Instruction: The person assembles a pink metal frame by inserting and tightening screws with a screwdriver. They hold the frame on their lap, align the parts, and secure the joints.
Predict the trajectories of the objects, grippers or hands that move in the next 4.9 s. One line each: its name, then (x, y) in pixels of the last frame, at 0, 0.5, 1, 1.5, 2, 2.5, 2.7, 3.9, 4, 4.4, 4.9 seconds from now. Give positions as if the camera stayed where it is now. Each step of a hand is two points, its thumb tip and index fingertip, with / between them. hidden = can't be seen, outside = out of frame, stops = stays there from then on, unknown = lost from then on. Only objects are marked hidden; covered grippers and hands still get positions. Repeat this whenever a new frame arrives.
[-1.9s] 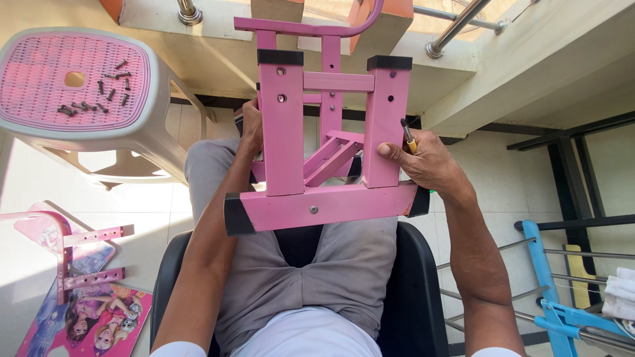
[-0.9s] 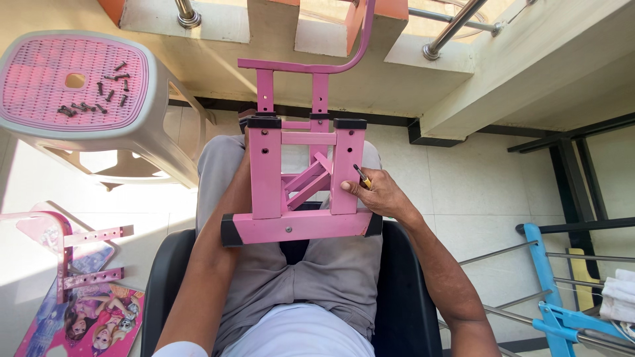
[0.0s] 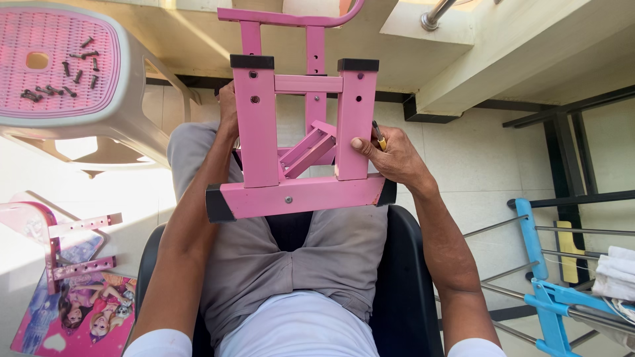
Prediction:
pink metal frame with black end caps: (303, 147) (302, 147) (299, 167) (298, 170) (297, 168) (299, 164) (295, 166) (306, 143) (305, 141) (299, 145) (294, 166)
yellow and green screwdriver: (381, 142) (384, 146) (364, 164) (363, 170) (363, 174) (368, 170) (366, 171) (386, 139) (387, 135) (380, 129) (367, 147)
left hand: (256, 86)/(257, 88) (261, 87)/(259, 90) (257, 102)/(256, 108) (263, 105)/(258, 110) (263, 100)/(264, 102) (265, 91)/(266, 96) (267, 97)/(268, 101) (284, 76)/(280, 81) (281, 76)/(276, 81) (261, 84)/(260, 90) (255, 108)/(263, 112)
right hand: (353, 142)/(359, 150) (355, 143)/(358, 151) (338, 166)/(349, 172) (338, 170)/(347, 174) (338, 175)/(345, 182) (342, 169)/(344, 173) (339, 170)/(342, 174) (360, 128)/(356, 134) (360, 127)/(355, 132) (353, 125)/(357, 137) (342, 146)/(354, 160)

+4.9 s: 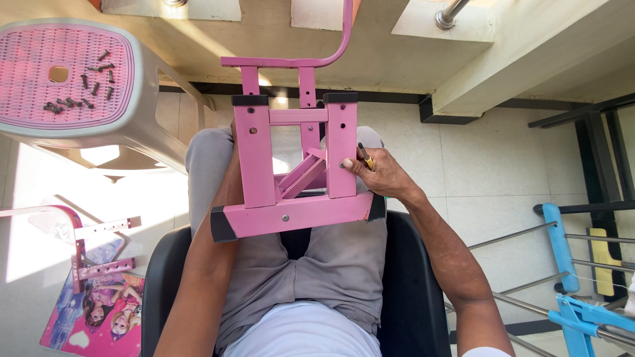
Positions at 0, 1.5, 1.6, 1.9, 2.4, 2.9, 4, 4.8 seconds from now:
pink metal frame with black end caps: (300, 171) (291, 162) (290, 162) (292, 164) (288, 160) stops
curved pink support with two perforated legs: (79, 241) (79, 241) (79, 241) (79, 241) (79, 241) (79, 241) (63, 254) outside
yellow and green screwdriver: (369, 162) (356, 167) (356, 166) (359, 168) (373, 158) hidden (409, 187) (381, 103)
left hand: (258, 115)/(266, 119) (239, 148)/(248, 141) (238, 148)/(247, 141) (242, 150)/(248, 147) (145, 143)/(145, 151) (100, 236)/(101, 245) (107, 253)/(108, 259) (46, 281)/(16, 303)
right hand: (343, 162)/(355, 174) (326, 173)/(337, 175) (327, 174)/(337, 175) (332, 174)/(341, 173) (346, 153)/(355, 159) (353, 163)/(362, 165) (373, 174)/(377, 171) (371, 100)/(373, 95)

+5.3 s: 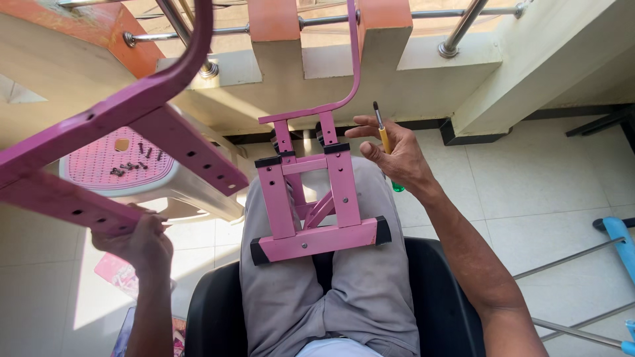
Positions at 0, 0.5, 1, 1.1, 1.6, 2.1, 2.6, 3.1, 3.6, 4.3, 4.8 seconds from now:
curved pink support with two perforated legs: (104, 129) (286, 100) (294, 102) (296, 96) (327, 88) (332, 97) (336, 103) (340, 106) (342, 104) (338, 108) (340, 112)
yellow and green screwdriver: (385, 142) (367, 160) (353, 159) (350, 157) (353, 130) (354, 127) (357, 128) (359, 131) (359, 131) (359, 133) (361, 136)
left hand: (153, 215)/(112, 207) (260, 182)/(252, 171) (272, 184)/(264, 174) (273, 181)/(264, 168) (267, 131)/(268, 138) (256, 138)/(271, 134) (260, 139)/(274, 138) (261, 139)/(276, 136) (267, 148)/(274, 133) (268, 153)/(275, 146) (269, 152)/(277, 148)
right hand: (363, 149)/(358, 122) (343, 166)/(345, 138) (327, 166)/(336, 143) (327, 160)/(335, 139) (328, 134)/(331, 123) (328, 133)/(333, 118) (332, 133)/(338, 122) (333, 137)/(339, 126) (334, 134)/(341, 126) (335, 135)/(339, 129) (338, 138)/(341, 130)

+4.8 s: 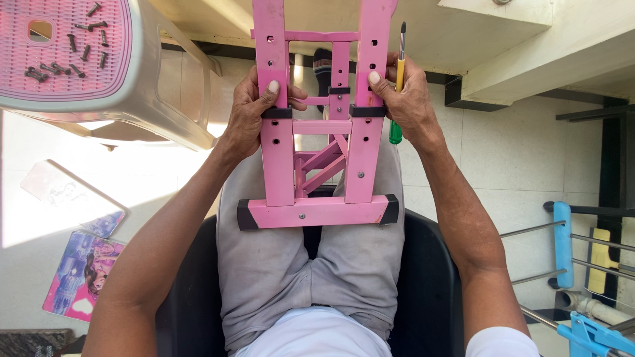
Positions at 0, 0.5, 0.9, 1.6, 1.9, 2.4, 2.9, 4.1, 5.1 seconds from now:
pink metal frame with black end caps: (319, 161) (321, 161) (319, 161) (318, 161) (318, 159) (319, 159) (317, 159) (313, 156) (317, 148)
curved pink support with two perforated legs: (375, 35) (380, 36) (375, 38) (371, 33) (371, 34) (372, 33) (370, 32) (343, 22) (346, 12)
yellow and green screwdriver: (400, 77) (400, 92) (396, 93) stops
left hand: (277, 81)/(286, 74) (277, 88)/(288, 77) (263, 74)/(287, 80) (268, 84)/(285, 87) (263, 84)/(285, 88) (254, 80)/(287, 89) (253, 84)/(286, 92) (255, 87)/(287, 96) (251, 72)/(292, 85)
right hand: (371, 75)/(373, 63) (372, 89)/(371, 82) (371, 93)/(369, 87) (380, 86)/(370, 92) (377, 95)/(367, 94) (378, 95)/(366, 93) (376, 96)/(366, 99) (376, 97)/(365, 101) (380, 92)/(368, 108)

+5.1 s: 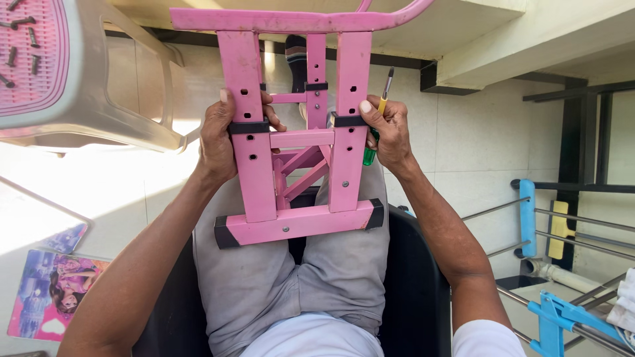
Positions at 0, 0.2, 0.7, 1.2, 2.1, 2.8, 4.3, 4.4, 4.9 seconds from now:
curved pink support with two perforated legs: (327, 26) (331, 24) (331, 27) (330, 27) (319, 14) stops
yellow and green screwdriver: (381, 108) (384, 107) (387, 110) (386, 112) (430, 120) (417, 169) (398, 255) (388, 245) (384, 233)
small metal bolt with nut: hidden hidden hidden hidden hidden outside (335, 183) (330, 181) (325, 176)
left hand: (221, 90)/(269, 100) (221, 89)/(268, 97) (222, 90)/(269, 98) (223, 90)/(268, 97) (156, 85)/(174, 95) outside (343, 241)/(346, 228) (342, 237)/(345, 225) (333, 229)/(339, 213)
right hand: (365, 105)/(352, 121) (367, 103)/(355, 123) (366, 103)/(356, 125) (365, 105)/(352, 121) (406, 95)/(399, 95) (386, 151)/(384, 149) (360, 264)/(350, 235) (351, 253)/(346, 232) (350, 238)/(346, 218)

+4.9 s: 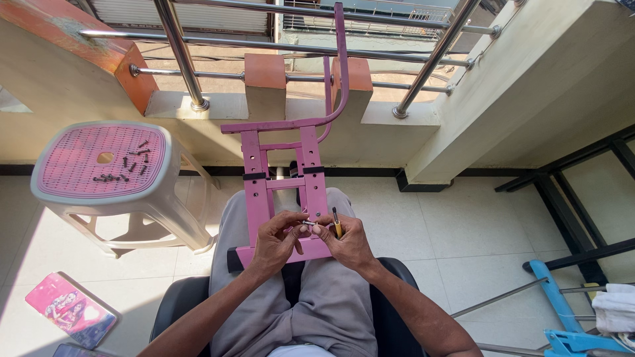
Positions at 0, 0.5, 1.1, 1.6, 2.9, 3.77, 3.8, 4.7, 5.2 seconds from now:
left hand: (304, 229)/(307, 218) (304, 228)/(308, 222) (303, 227)/(308, 222) (303, 227)/(308, 221) (303, 225)/(307, 218) (298, 217)/(306, 222) (298, 217)/(306, 222) (303, 223)/(309, 218) (302, 222)/(307, 215)

